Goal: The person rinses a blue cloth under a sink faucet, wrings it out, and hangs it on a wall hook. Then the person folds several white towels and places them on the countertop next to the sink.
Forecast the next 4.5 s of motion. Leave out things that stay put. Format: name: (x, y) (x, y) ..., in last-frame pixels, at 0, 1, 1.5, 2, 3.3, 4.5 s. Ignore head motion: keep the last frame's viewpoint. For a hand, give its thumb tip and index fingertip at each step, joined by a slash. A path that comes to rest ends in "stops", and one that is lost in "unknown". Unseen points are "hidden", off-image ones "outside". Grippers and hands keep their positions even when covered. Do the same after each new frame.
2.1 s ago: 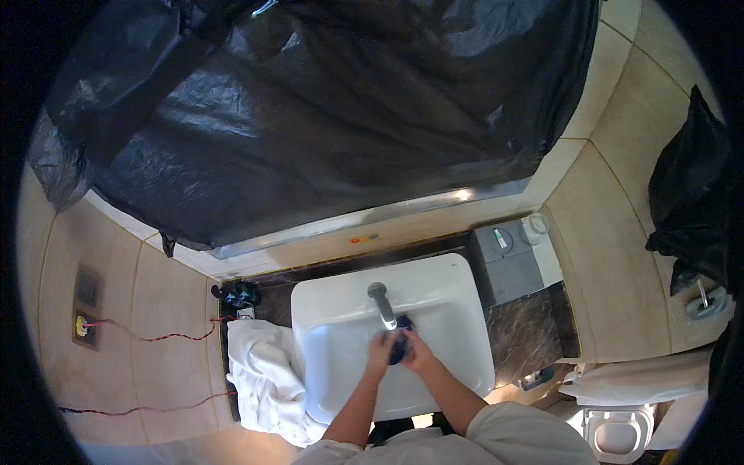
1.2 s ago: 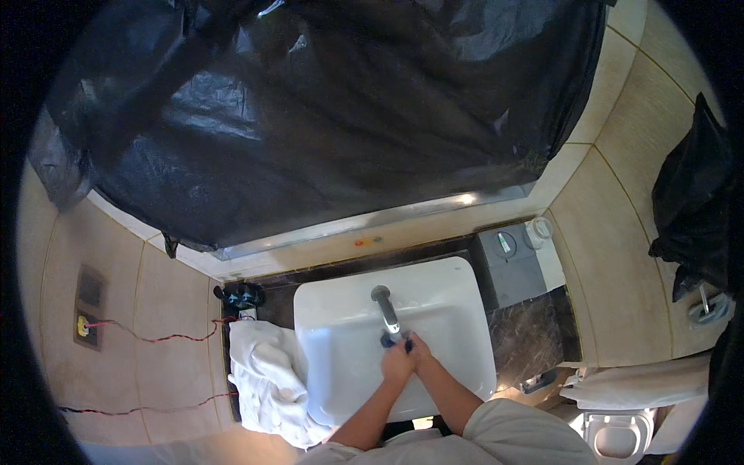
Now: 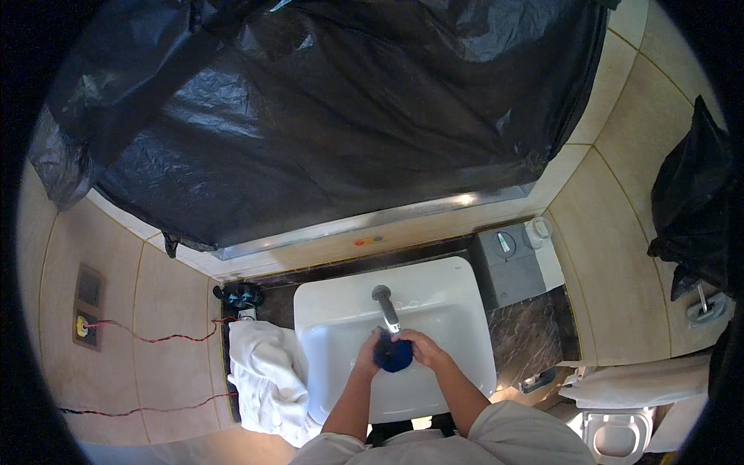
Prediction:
blue cloth: (394, 355) (414, 334) (398, 352) (408, 357) (399, 352) (407, 353)
left hand: (375, 330)/(386, 330) (408, 343)/(407, 347) (382, 329)/(384, 338) (402, 338)/(397, 345) (393, 339)/(395, 342) (400, 334)/(395, 339)
right hand: (401, 334)/(396, 338) (411, 332)/(407, 330) (407, 330)/(401, 338) (402, 340)/(395, 342) (404, 337)/(411, 326) (408, 332)/(401, 333)

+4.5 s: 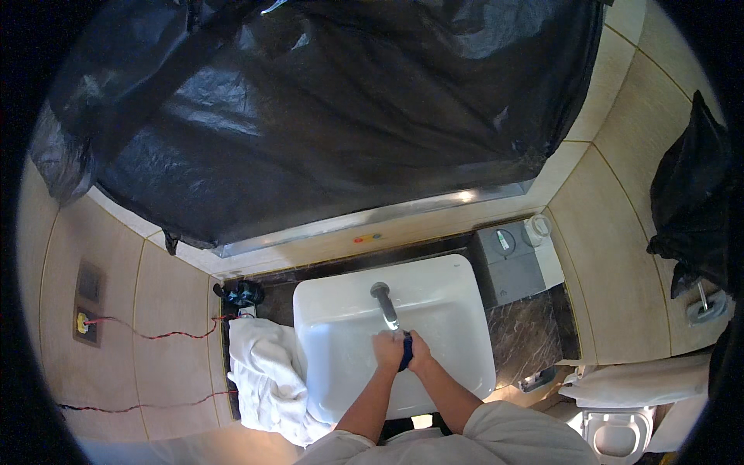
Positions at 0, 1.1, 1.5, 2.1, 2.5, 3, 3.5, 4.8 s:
blue cloth: (406, 351) (396, 372) (397, 361) (397, 348) (403, 335) (409, 339) (399, 349) (406, 354)
left hand: (398, 333)/(394, 337) (392, 358)/(393, 363) (393, 344)/(394, 351) (389, 329)/(387, 336) (424, 345)/(412, 350) (412, 342)/(403, 346) (390, 329)/(388, 340) (404, 337)/(399, 343)
right hand: (407, 330)/(400, 331) (395, 350)/(399, 337) (401, 343)/(406, 339) (403, 329)/(395, 331) (408, 328)/(398, 335) (412, 327)/(403, 333) (405, 332)/(403, 333) (403, 330)/(397, 337)

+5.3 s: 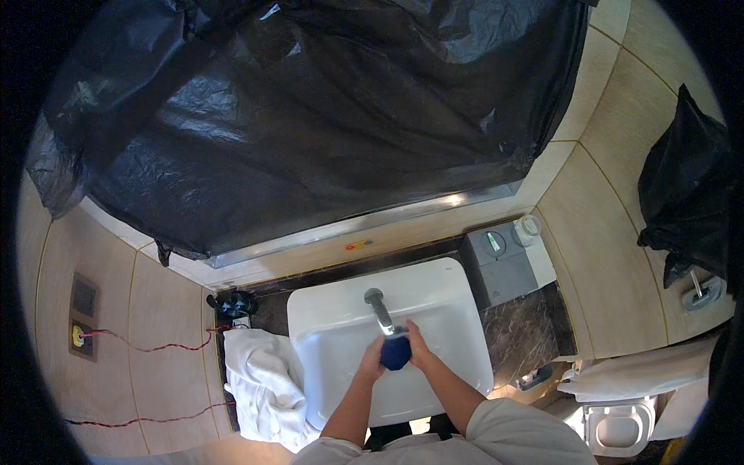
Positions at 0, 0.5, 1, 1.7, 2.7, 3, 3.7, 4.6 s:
left hand: (383, 334)/(393, 335) (399, 339)/(393, 334) (401, 338)/(392, 331) (388, 334)/(392, 334) (399, 343)/(404, 342) (383, 339)/(395, 340) (391, 349)/(385, 346) (404, 341)/(413, 343)
right hand: (407, 322)/(396, 327) (399, 328)/(387, 338) (389, 328)/(381, 338) (401, 331)/(404, 330) (396, 339)/(398, 340) (402, 340)/(400, 328) (405, 339)/(398, 346) (397, 365)/(401, 355)

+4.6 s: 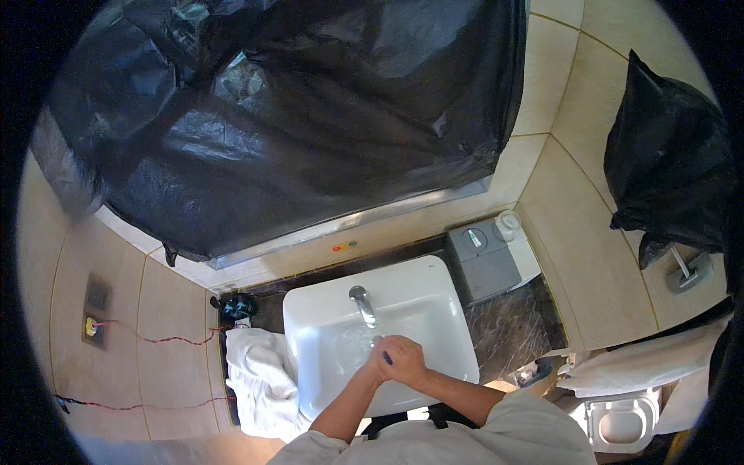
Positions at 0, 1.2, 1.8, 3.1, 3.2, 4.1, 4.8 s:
blue cloth: (387, 357) (375, 340) hidden (395, 369) (396, 374) (403, 353) (404, 366)
left hand: (392, 337)/(401, 339) (371, 328)/(380, 325) (383, 351)/(393, 345) (367, 356)/(372, 348) (371, 362)/(372, 351) (389, 386)/(393, 374) (379, 369)/(365, 364)
right hand: (379, 355)/(383, 346) (384, 323)/(383, 325) (387, 346)/(390, 347) (411, 351)/(402, 350) (408, 359)/(400, 355) (384, 355)/(393, 354) (452, 347)/(450, 343)

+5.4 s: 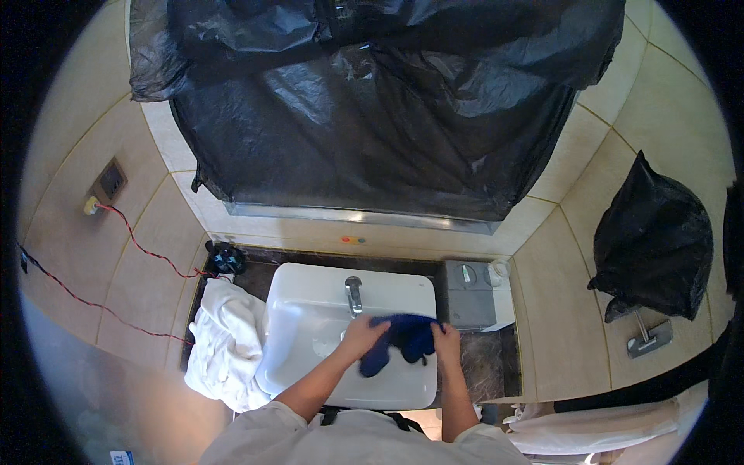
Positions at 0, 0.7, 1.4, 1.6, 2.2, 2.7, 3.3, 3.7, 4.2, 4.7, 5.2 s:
blue cloth: (401, 335) (375, 285) (387, 294) (389, 298) (410, 360) (374, 326) (318, 295) (292, 320) (305, 353) (299, 377) (310, 347)
left hand: (384, 324)/(371, 326) (373, 353)/(368, 347) (382, 352)/(381, 348) (383, 353)/(383, 353) (390, 380)/(387, 381) (357, 380)/(356, 378) (323, 375)/(324, 374) (303, 375)/(304, 373) (301, 386)/(302, 383) (312, 419)/(314, 417) (293, 379)/(293, 376)
right hand: (431, 324)/(431, 329) (359, 298)/(360, 276) (372, 310)/(370, 289) (380, 317)/(375, 294) (402, 376)/(397, 366) (375, 326)/(394, 319) (320, 304)/(325, 281) (294, 336)/(286, 313) (312, 350)/(302, 338) (301, 400)/(290, 393) (299, 365)/(293, 343)

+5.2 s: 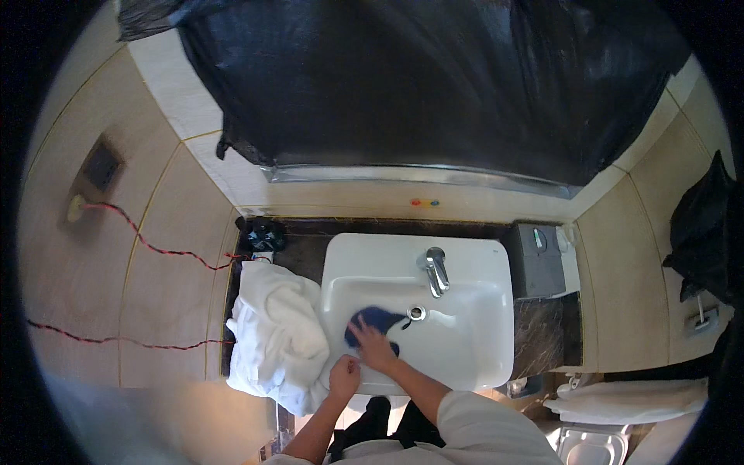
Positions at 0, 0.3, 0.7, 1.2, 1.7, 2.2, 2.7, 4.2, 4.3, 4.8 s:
blue cloth: (372, 327) (391, 342) (470, 327) (417, 310) (409, 360) (495, 359) (493, 299) (501, 361) (500, 363) (516, 318)
left hand: (357, 367)/(356, 363) (371, 368)/(371, 366) (386, 368)/(386, 367) (376, 373)/(376, 368) (377, 356)/(374, 355) (416, 367)/(415, 365) (439, 375)/(435, 370) (488, 319)/(493, 309) (487, 321)/(490, 312) (461, 303)/(466, 297)
right hand: (360, 348)/(353, 325) (372, 370)/(369, 353) (451, 343)/(450, 327) (410, 324)/(397, 308) (386, 388)/(385, 373) (482, 380)/(476, 365) (487, 312)/(481, 297) (512, 351)/(497, 356) (512, 352)/(498, 357) (569, 322)/(569, 313)

